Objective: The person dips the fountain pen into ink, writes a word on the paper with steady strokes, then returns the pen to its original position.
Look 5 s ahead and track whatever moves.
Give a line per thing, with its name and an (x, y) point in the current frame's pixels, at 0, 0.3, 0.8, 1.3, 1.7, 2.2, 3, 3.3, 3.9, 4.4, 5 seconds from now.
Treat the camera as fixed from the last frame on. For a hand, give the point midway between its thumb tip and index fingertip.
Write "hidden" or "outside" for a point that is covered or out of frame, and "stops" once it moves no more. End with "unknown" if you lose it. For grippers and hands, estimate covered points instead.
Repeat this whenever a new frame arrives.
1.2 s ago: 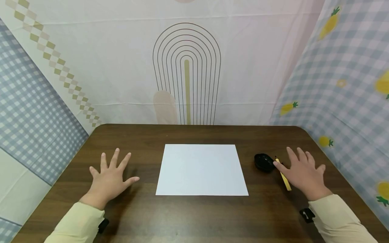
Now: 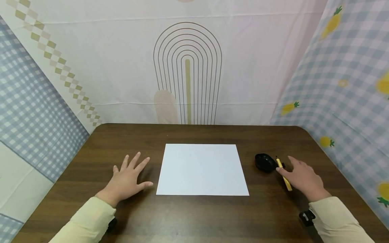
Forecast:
left hand: (152, 170) (157, 171) (160, 173) (164, 178) (165, 180) unknown
right hand: (284, 162) (285, 164) (284, 169) (286, 171) (286, 175) (286, 177) stops

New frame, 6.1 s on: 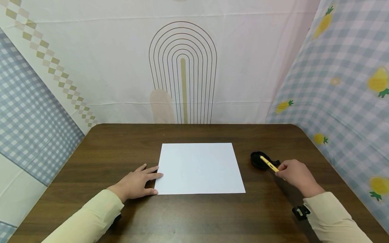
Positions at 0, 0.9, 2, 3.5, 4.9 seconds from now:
yellow fountain pen: (272, 166) (271, 166) (272, 164) (271, 155) (267, 151)
right hand: (279, 174) (278, 171) (278, 167) (274, 151) (269, 148)

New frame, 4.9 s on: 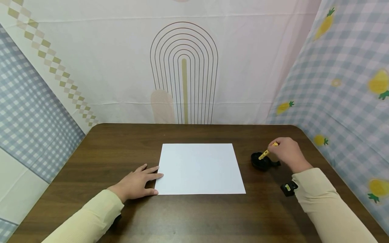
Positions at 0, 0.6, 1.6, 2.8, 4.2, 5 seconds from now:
yellow fountain pen: (267, 152) (267, 152) (265, 151) (269, 152) (249, 150) (231, 147)
right hand: (269, 148) (269, 148) (264, 148) (267, 151) (248, 147) (231, 146)

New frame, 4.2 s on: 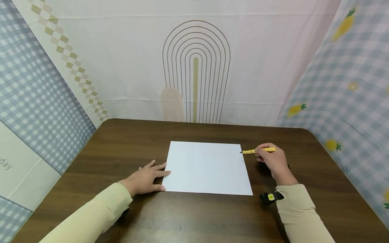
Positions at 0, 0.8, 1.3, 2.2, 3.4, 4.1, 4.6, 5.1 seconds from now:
yellow fountain pen: (258, 151) (240, 148) (228, 147) (217, 148) (208, 149) (207, 150) (210, 150) (213, 150)
right hand: (258, 149) (240, 146) (229, 145) (216, 145) (208, 147) (208, 149) (211, 148) (213, 148)

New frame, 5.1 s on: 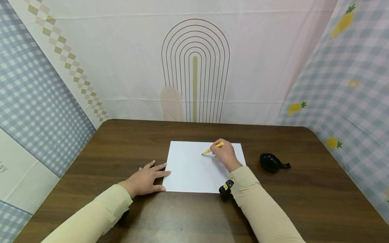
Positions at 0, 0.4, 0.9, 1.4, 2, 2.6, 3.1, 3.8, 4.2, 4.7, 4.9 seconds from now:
yellow fountain pen: (213, 149) (216, 148) (219, 149) (222, 149) (226, 149) (230, 149) (233, 149) (236, 149) stops
right hand: (213, 148) (216, 148) (220, 148) (223, 148) (226, 148) (231, 147) (234, 148) (237, 147) stops

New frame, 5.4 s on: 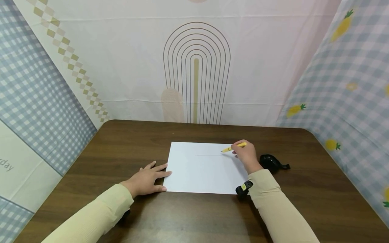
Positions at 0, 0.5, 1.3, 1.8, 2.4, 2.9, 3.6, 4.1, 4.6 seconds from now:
yellow fountain pen: (234, 148) (229, 147) (225, 145) (222, 145) (222, 145) (222, 147) (222, 149) (222, 151) (221, 152)
right hand: (234, 146) (230, 145) (225, 143) (223, 143) (223, 143) (223, 145) (224, 147) (223, 149) (222, 150)

